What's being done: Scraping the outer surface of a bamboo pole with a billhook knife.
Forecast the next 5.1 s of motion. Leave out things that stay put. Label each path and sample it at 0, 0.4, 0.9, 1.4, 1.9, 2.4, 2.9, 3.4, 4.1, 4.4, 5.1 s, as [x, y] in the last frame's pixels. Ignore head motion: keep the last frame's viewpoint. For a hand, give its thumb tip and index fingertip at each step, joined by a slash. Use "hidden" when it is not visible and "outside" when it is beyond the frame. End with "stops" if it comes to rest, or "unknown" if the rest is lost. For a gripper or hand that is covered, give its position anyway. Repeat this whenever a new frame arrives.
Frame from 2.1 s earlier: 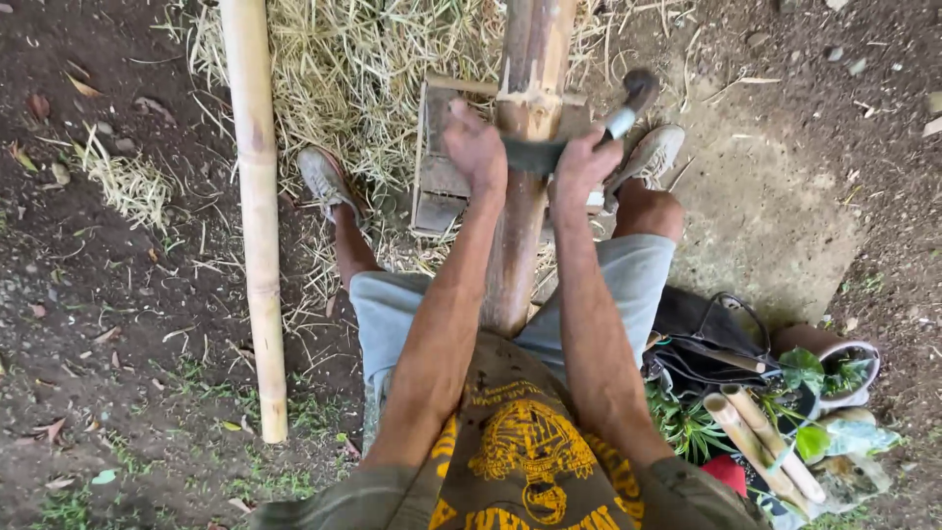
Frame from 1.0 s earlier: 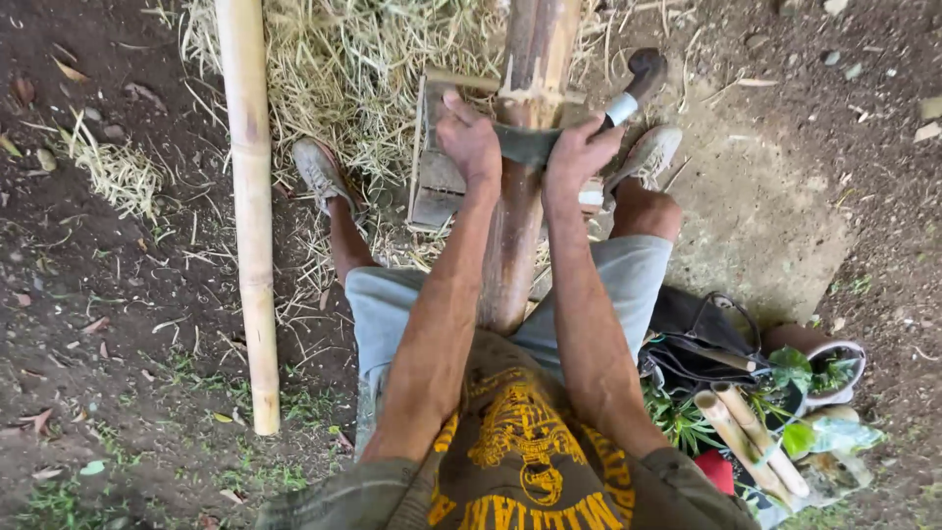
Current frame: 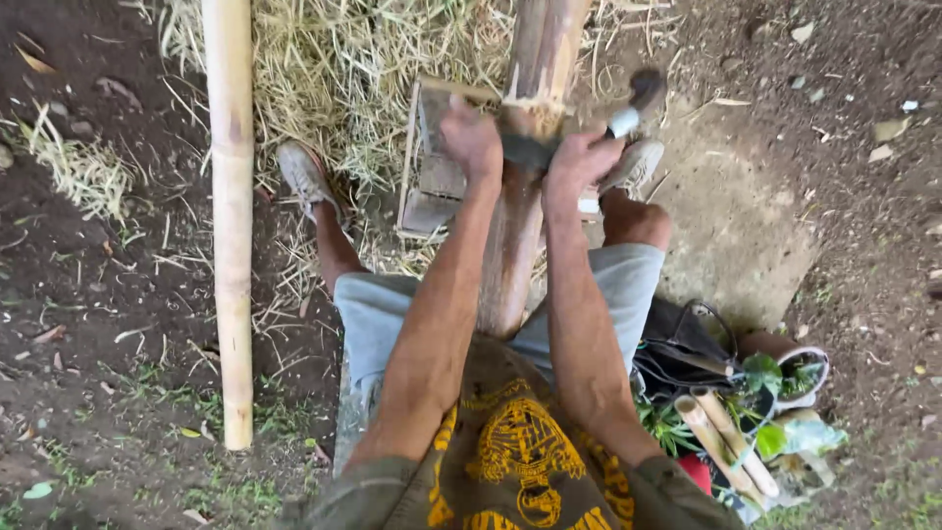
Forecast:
billhook knife: [545, 153] [549, 157] [550, 149] [554, 135] [549, 182] [547, 162] [551, 135] [544, 179] [551, 89] [554, 108] [554, 158]
left hand: [456, 98]/[476, 118] [469, 102]/[489, 119] [465, 93]/[489, 120] [466, 78]/[496, 96] [455, 119]/[471, 133] [458, 104]/[479, 129] [463, 94]/[485, 123] [454, 121]/[468, 134] [454, 42]/[480, 65] [495, 130]/[476, 123] [533, 301]/[485, 266]
right hand: [603, 119]/[605, 130] [607, 121]/[604, 130] [605, 121]/[604, 129] [611, 100]/[607, 104] [596, 152]/[593, 161] [598, 132]/[587, 139] [608, 103]/[602, 112] [597, 150]/[607, 156] [604, 65]/[602, 68] [614, 81]/[602, 90] [609, 120]/[598, 134]

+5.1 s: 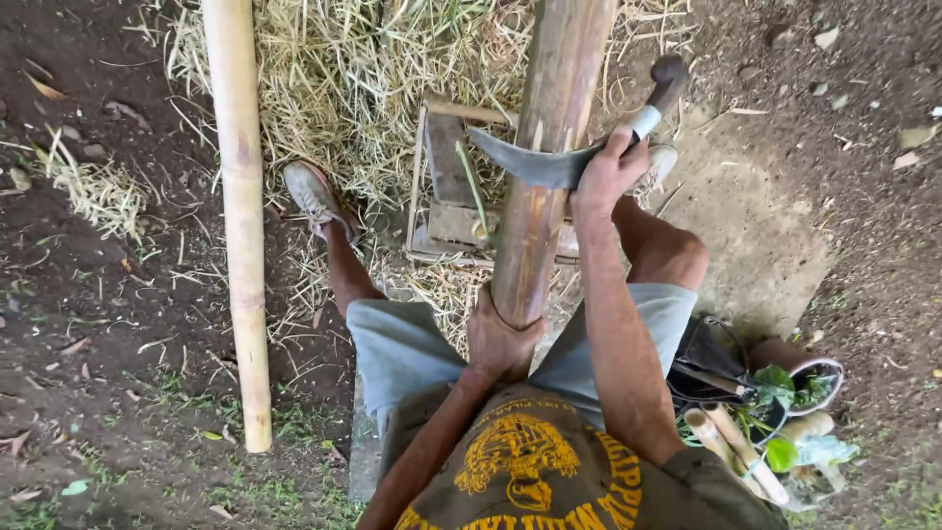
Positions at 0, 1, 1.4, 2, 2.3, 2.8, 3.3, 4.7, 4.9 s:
billhook knife: [565, 169] [555, 180] [546, 214] [562, 186] [556, 182] [552, 205] [546, 194] [557, 159] [559, 158]
left hand: [543, 320]/[494, 282] [488, 143]/[505, 162] [466, 173]/[475, 186] [482, 147]/[470, 139] [473, 137]/[485, 151] [470, 165]/[467, 157] [460, 149]/[476, 168] [468, 106]/[478, 127] [469, 118]/[488, 126]
right hand: [624, 131]/[612, 144] [607, 137]/[605, 147] [595, 175]/[597, 183] [605, 145]/[600, 155] [600, 147]/[592, 160] [598, 168]/[595, 180] [595, 166]/[602, 177] [609, 131]/[605, 138] [614, 129]/[612, 133]

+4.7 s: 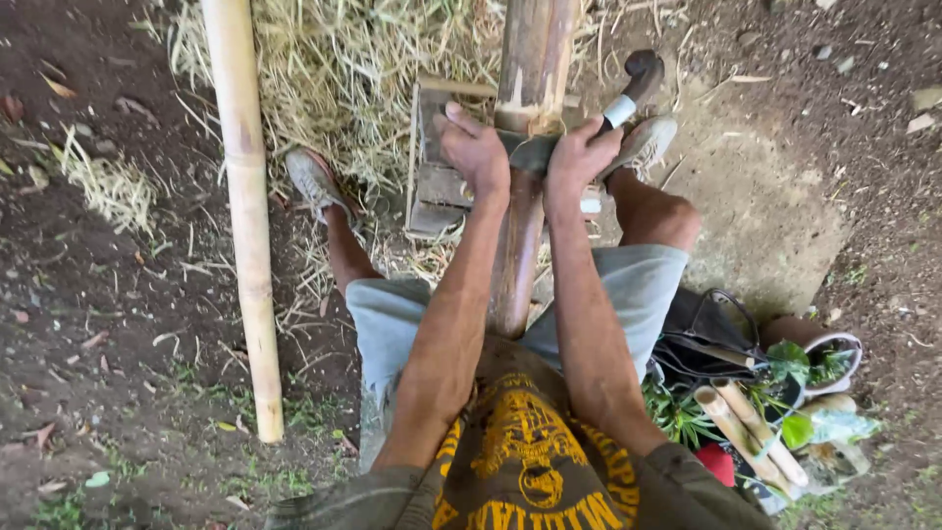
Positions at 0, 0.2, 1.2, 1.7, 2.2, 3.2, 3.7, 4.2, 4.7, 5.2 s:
billhook knife: [545, 152] [547, 151] [548, 154] [542, 193] [544, 194] [545, 163] [547, 169] stops
left hand: [452, 104]/[464, 124] [454, 115]/[474, 122] [473, 115]/[481, 124] [451, 154]/[470, 166] [453, 146]/[471, 160] [463, 120]/[474, 131] [458, 118]/[468, 126] [469, 126]/[477, 129] [463, 118]/[477, 133] [465, 116]/[478, 126]
right hand: [596, 121]/[593, 130] [601, 119]/[600, 124] [604, 112]/[599, 118] [591, 158]/[602, 163] [597, 151]/[603, 157] [603, 143]/[615, 145] [608, 137]/[612, 141] [608, 136]/[604, 140] stops

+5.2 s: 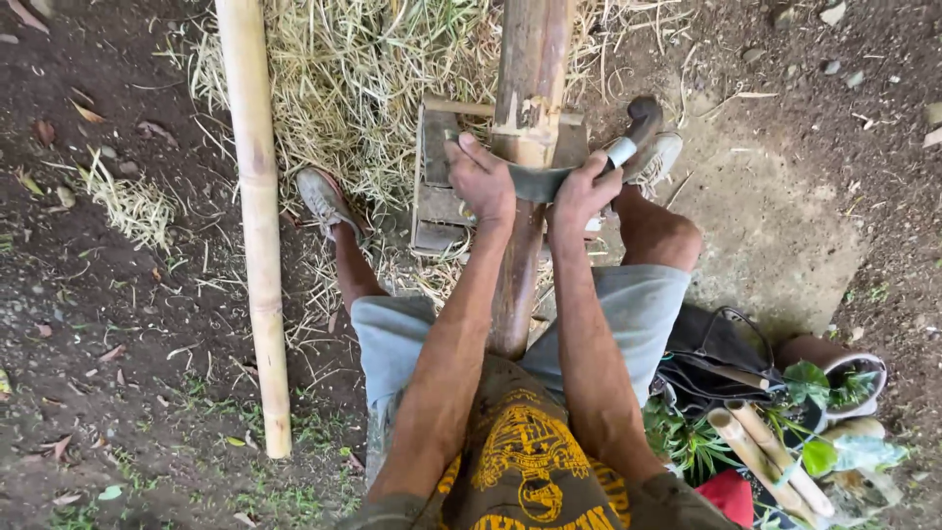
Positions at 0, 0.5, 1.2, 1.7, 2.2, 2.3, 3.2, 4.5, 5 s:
billhook knife: [549, 184] [576, 73] [557, 183] [554, 175] [555, 129] [553, 160] [552, 201] [606, 67] [639, 99]
thick brown bamboo pole: [523, 177] [523, 177] [523, 177] [523, 177] [523, 177] [523, 177] [523, 177] [510, 186] [507, 190]
left hand: [463, 129]/[477, 139] [458, 25]/[475, 49] [472, 154]/[481, 165] [480, 135]/[488, 153] [460, 82]/[484, 105] [465, 117]/[491, 144] [480, 175]/[495, 193] [519, 345]/[472, 305] [509, 352]/[496, 299]
right hand: [602, 145]/[597, 153] [631, 24]/[647, 29] [598, 160]/[585, 162] [595, 145]/[585, 146] [603, 93]/[594, 100] [600, 130]/[589, 133] [593, 162]/[580, 169] [669, 14]/[661, 43] [690, 70]/[683, 68]

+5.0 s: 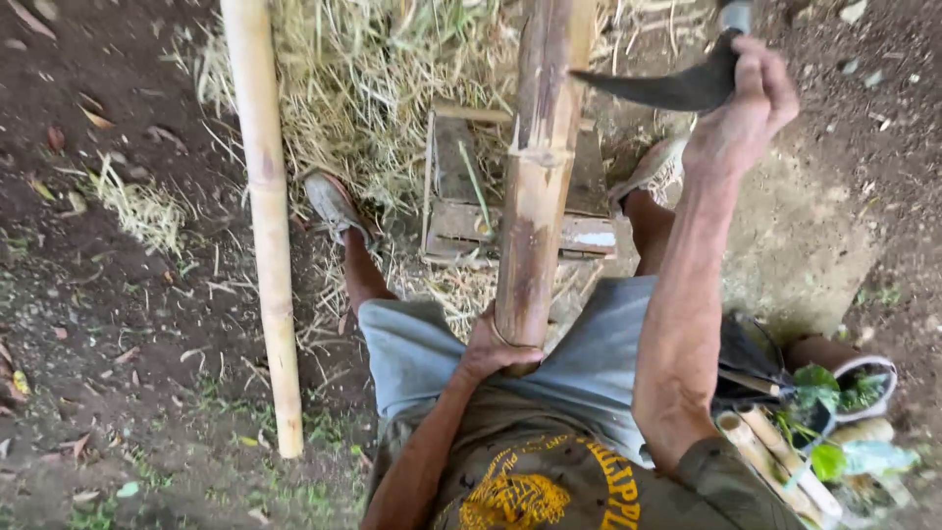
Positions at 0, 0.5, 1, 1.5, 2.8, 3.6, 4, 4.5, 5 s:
billhook knife: [689, 90] [756, 61] [630, 95] [623, 69] [612, 113] [606, 165] [617, 83] [605, 174] [615, 86]
thick brown bamboo pole: [537, 184] [546, 180] [557, 202] stops
left hand: [538, 353]/[524, 297] [554, 354]/[516, 302] [562, 91]/[551, 56] [560, 55]/[562, 55] [545, 112]/[540, 111] [539, 174]/[536, 165] [549, 89]/[540, 81] [544, 178]/[538, 168] [541, 94]/[536, 88]
right hand: [749, 60]/[741, 57] [778, 89]/[778, 103] [638, 107]/[640, 116] [602, 82]/[622, 63] [592, 127]/[623, 114] [588, 185]/[618, 162] [594, 106]/[638, 103] [590, 184]/[628, 178] [608, 107]/[644, 72]

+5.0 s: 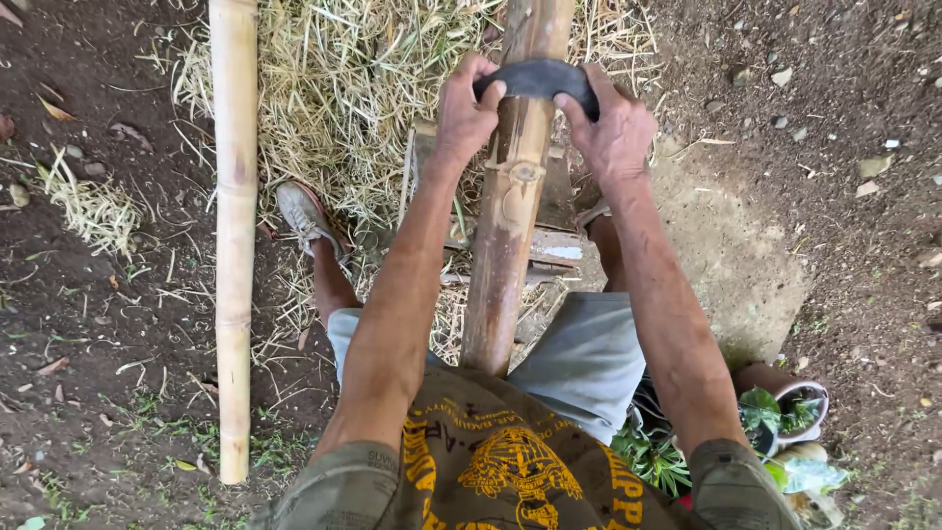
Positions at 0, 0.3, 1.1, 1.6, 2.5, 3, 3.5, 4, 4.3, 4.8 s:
billhook knife: [565, 79] [562, 98] [559, 96] [556, 118] [556, 52] [530, 212] [562, 129] [550, 139] [555, 147] [564, 90]
thick brown bamboo pole: [514, 193] [514, 193] [514, 193] [514, 193] [514, 193] [514, 193] [533, 200] [529, 167] [519, 190] [519, 190]
left hand: [501, 85]/[497, 78] [498, 101]/[490, 98] [503, 102]/[487, 99] [505, 120]/[485, 113] [504, 61]/[486, 58] [481, 225]/[463, 220] [524, 351]/[514, 304] [527, 329]/[483, 292] [510, 261]/[482, 223] [508, 86]/[497, 76]
right hand: [559, 96]/[590, 68] [556, 111]/[581, 92] [549, 113]/[575, 90] [553, 129]/[577, 112] [550, 71]/[578, 51] [525, 222]/[541, 198] [569, 147]/[578, 171] [554, 159]/[563, 163] [559, 166]/[573, 143] [551, 112]/[576, 77]

